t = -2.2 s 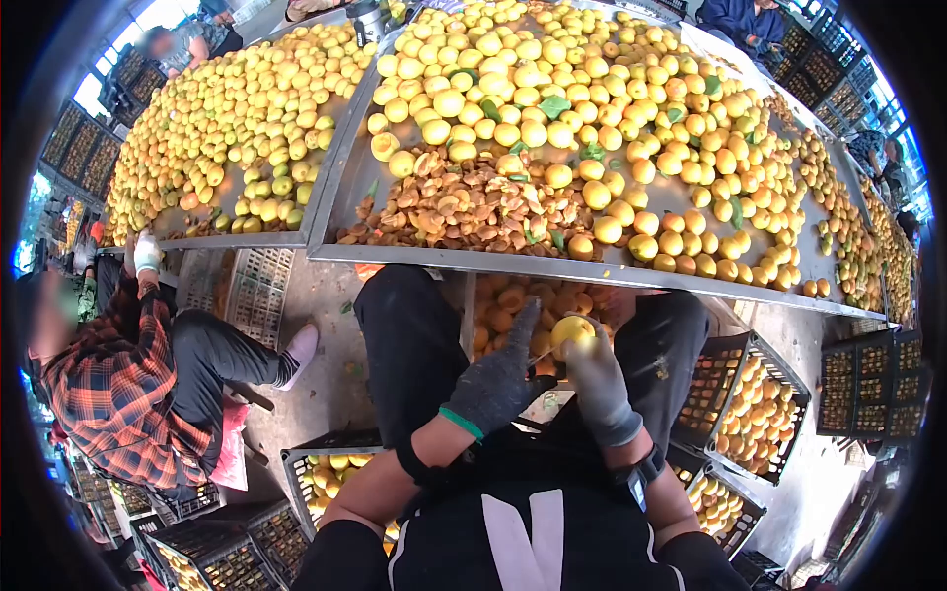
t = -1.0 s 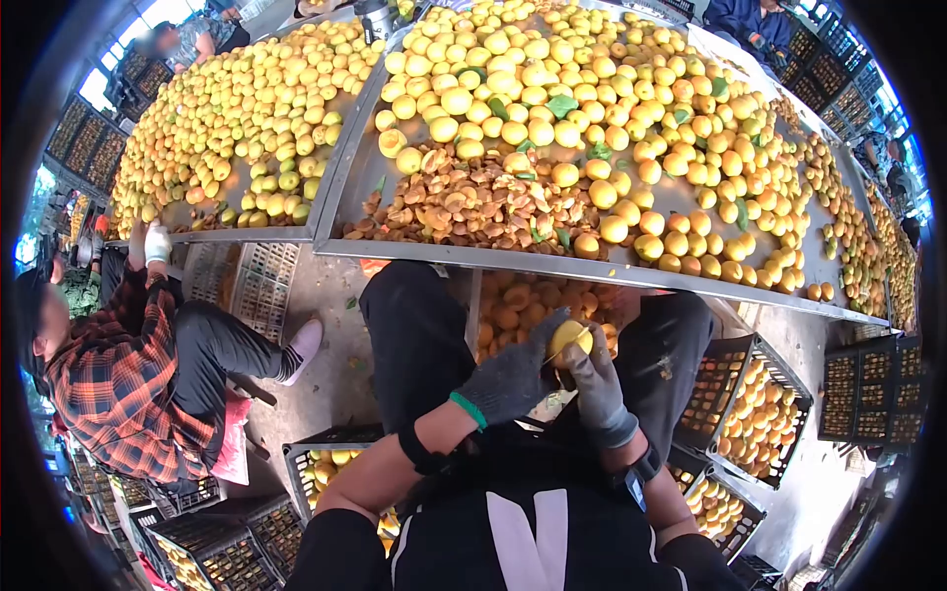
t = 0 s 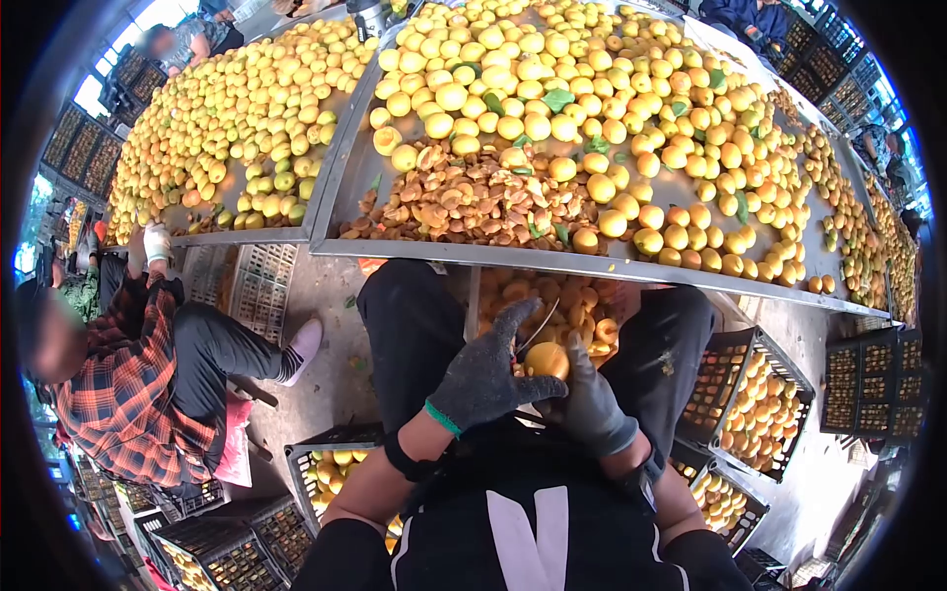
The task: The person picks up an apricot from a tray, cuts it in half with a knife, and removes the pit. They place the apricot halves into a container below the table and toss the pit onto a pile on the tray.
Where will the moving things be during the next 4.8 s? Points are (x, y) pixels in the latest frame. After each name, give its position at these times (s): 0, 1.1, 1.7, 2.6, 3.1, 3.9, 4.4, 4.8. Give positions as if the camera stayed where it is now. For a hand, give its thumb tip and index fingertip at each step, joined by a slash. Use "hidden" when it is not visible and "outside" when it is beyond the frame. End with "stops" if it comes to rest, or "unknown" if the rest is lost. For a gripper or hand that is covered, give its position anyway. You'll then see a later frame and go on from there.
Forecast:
curved knife with red handle: (522, 349) (576, 380) (555, 315) (583, 385) (584, 434) (531, 325) (522, 287) (515, 281)
yellow apricot, cut down to the half with the pit: (546, 362) (569, 378) (574, 341) (581, 352) (593, 395) (608, 322) (579, 340) (551, 375)
left hand: (562, 387)/(536, 298) (585, 399)/(589, 343) (573, 320)/(564, 311) (596, 391)/(597, 347) (586, 420)/(612, 386) (527, 260)/(554, 274) (542, 294)/(534, 279) (542, 279)/(545, 268)
right hand: (554, 362)/(534, 357) (534, 400)/(540, 348) (606, 308)/(557, 316) (606, 312)/(560, 333) (592, 340)/(551, 349) (633, 298)/(594, 310) (573, 329)/(570, 323) (548, 365)/(532, 345)

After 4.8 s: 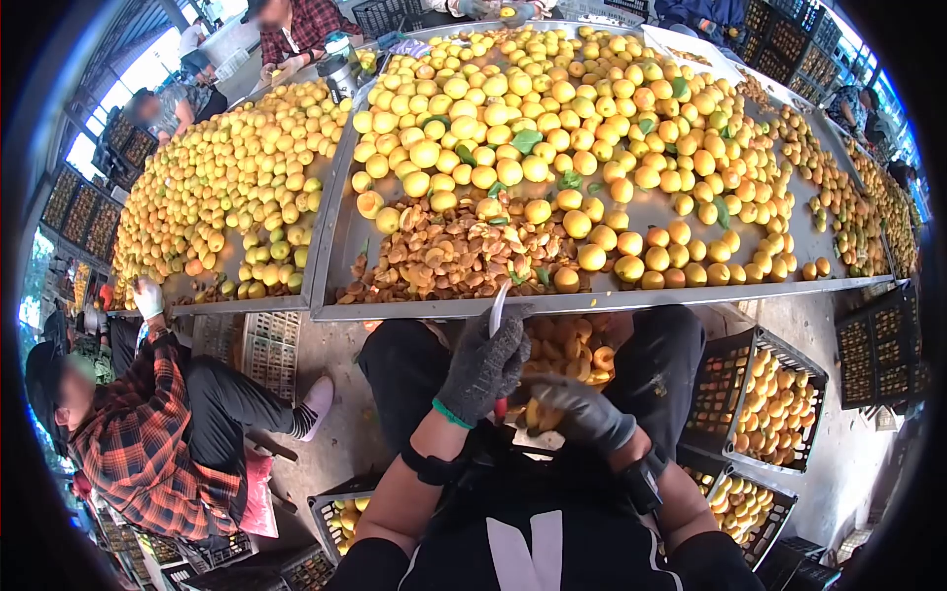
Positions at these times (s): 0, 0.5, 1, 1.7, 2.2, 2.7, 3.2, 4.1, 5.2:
curved knife with red handle: (494, 334) (502, 337) (503, 365) (491, 352) (461, 349) (447, 375) (433, 380) (468, 388) (463, 373)
yellow apricot, cut down to the half with the pit: (542, 414) (544, 427) (526, 453) (533, 454) (546, 422) (542, 425) (535, 435) (535, 438) (522, 448)
left hand: (517, 329)/(522, 317) (528, 350)/(522, 344) (529, 363)/(542, 349) (515, 353)/(529, 350) (489, 343)/(502, 340) (480, 366)/(486, 360) (460, 370)/(474, 364) (505, 388)/(505, 386) (507, 375)/(505, 372)
right hand: (537, 405)/(521, 388) (539, 420)/(528, 403) (512, 442)/(500, 440) (524, 431)/(502, 432) (553, 406)/(530, 395) (532, 444)/(539, 400) (521, 449)/(516, 407) (514, 447)/(523, 424) (510, 445)/(512, 421)

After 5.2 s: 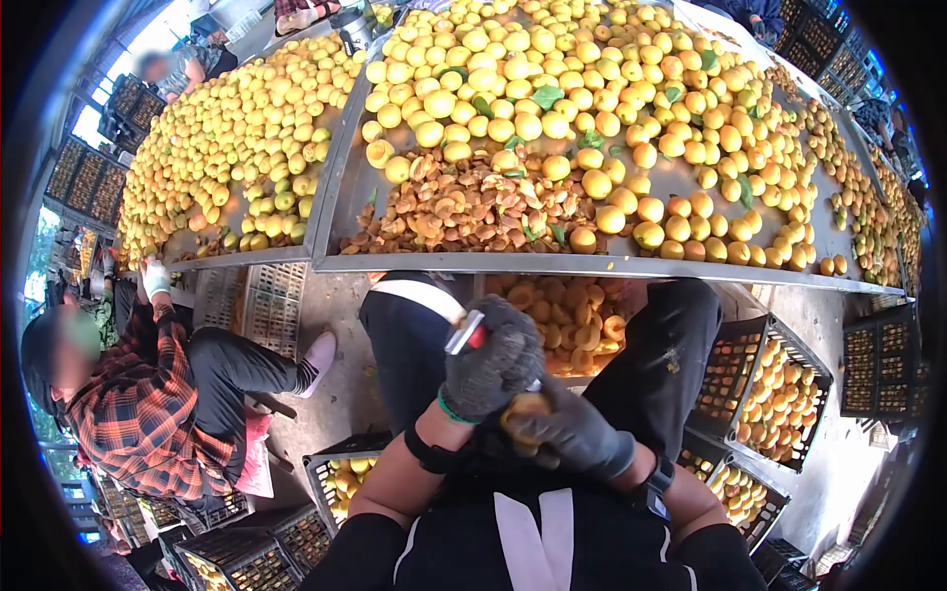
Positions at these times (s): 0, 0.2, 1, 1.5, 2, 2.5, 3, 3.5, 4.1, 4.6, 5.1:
curved knife with red handle: (468, 329) (443, 330) (463, 366) (490, 370) (468, 323) (418, 300) (497, 332) (540, 356) (483, 336) (452, 329) (479, 347)
yellow apricot, cut down to the half with the pit: (527, 417) (532, 405) (538, 412) (537, 417) (544, 411) (561, 380) (529, 370) (533, 363) (538, 354) (538, 387) (546, 393)
left hand: (516, 334)/(515, 331) (488, 341)/(488, 337) (508, 391)/(508, 371) (486, 356)/(524, 357) (508, 329)/(513, 333) (456, 302)/(465, 315) (516, 330)/(514, 323) (535, 359)/(535, 339) (492, 333)/(486, 313) (492, 327)/(490, 323) (532, 366)/(531, 348)
right hand: (515, 413)/(517, 386) (512, 416)/(521, 379) (519, 433)/(518, 389) (526, 423)/(520, 390) (521, 426)/(535, 374) (554, 393)/(550, 358) (537, 357)/(530, 341) (516, 412)/(509, 390) (554, 360)/(539, 346) (539, 392)/(533, 364) (524, 406)/(529, 379)

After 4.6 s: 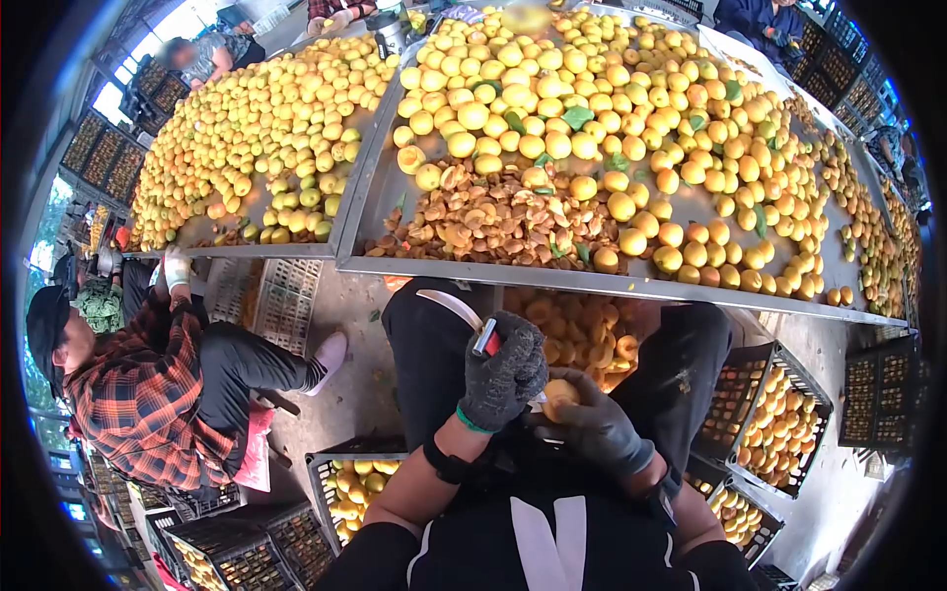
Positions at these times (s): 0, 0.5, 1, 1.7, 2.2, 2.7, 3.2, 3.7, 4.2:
curved knife with red handle: (485, 337) (511, 357) (506, 356) (507, 327) (499, 339) (504, 328) (432, 311) (428, 315) (437, 316)
yellow apricot, cut down to the half with the pit: (559, 399) (566, 405) (558, 412) (564, 404) (563, 411) (561, 419) (577, 400) hidden hidden
left hand: (525, 337)/(523, 334) (561, 377)/(561, 360) (550, 373)/(552, 352) (551, 338)/(553, 323) (540, 330)/(540, 328) (536, 318)/(545, 330) (449, 294)/(464, 301) (441, 301)/(452, 316) (458, 309)/(465, 321)
right hand: (561, 403)/(555, 377) (546, 416)/(550, 391) (548, 423)/(552, 392) (550, 412)/(560, 382) (549, 423)/(558, 388) (544, 432)/(553, 414) (592, 373)/(574, 374) (610, 341)/(600, 337) (551, 246)/(547, 225)

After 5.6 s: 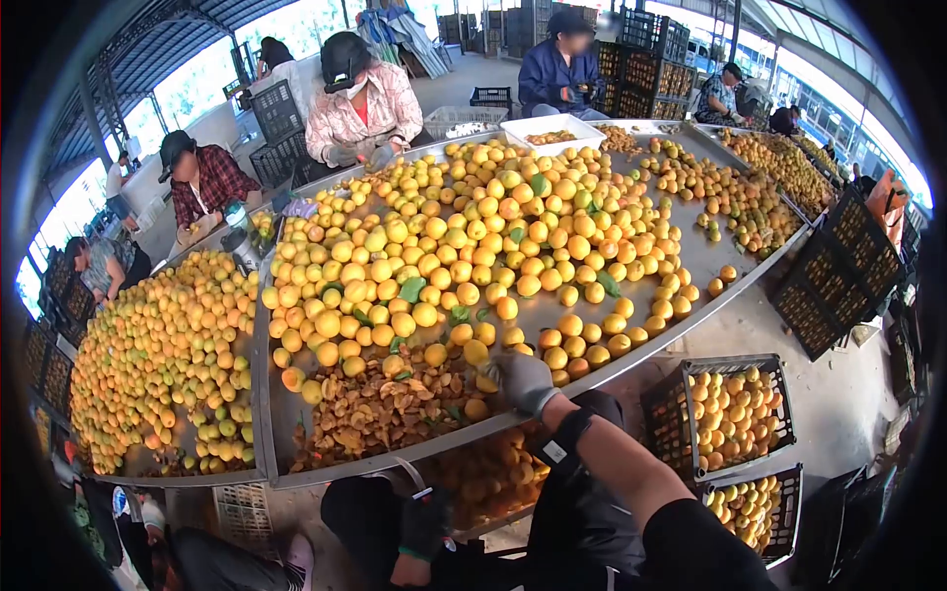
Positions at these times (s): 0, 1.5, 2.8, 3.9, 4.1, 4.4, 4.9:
curved knife with red handle: (423, 493) (432, 493) (451, 481) (447, 497) (460, 507) (472, 515) (468, 527)
whole yellow-orange apricot: hidden (510, 376) hidden (499, 497) (495, 502) (498, 514) (503, 504)
left hand: (439, 491)/(436, 499) (453, 495)/(455, 502) (463, 486)/(452, 479) (467, 514)/(457, 502) (475, 522)/(463, 510) (482, 531)/(463, 515) (475, 543)/(456, 528)
right hand: (490, 374)/(494, 368) (498, 367)/(485, 352) (490, 423)/(485, 420) (508, 518)/(486, 480) (506, 524)/(479, 488) (487, 534)/(474, 506) (494, 528)/(483, 491)

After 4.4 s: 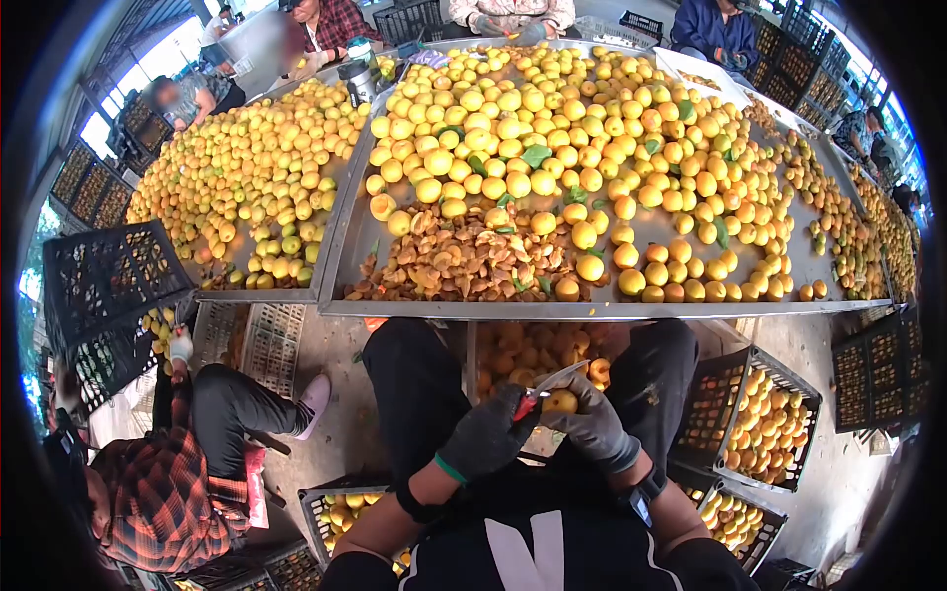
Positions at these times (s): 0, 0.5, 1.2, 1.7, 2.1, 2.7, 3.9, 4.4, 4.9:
curved knife with red handle: (533, 396) (520, 410) (520, 404) (521, 414) (511, 413) (528, 407) (534, 400) (534, 394) (507, 381)
whole yellow-orange apricot: (559, 405) (571, 394) hidden hidden (557, 400) (562, 398) (558, 377) (548, 369) (594, 346)
left hand: (536, 418)/(523, 393) (520, 430)/(507, 407) (508, 424)/(509, 401) (523, 427)/(520, 402) (518, 424)/(516, 398) (519, 421)/(523, 399) (540, 411)/(538, 375) (550, 415)/(540, 375) (527, 391)/(521, 369)
right hand: (543, 423)/(541, 385) (555, 417)/(559, 371) (549, 404)/(560, 374) (550, 390)/(551, 384) (534, 418)/(547, 382) (539, 412)/(562, 378) (552, 386)/(549, 358) (552, 379)/(539, 353) (588, 346)/(582, 331)

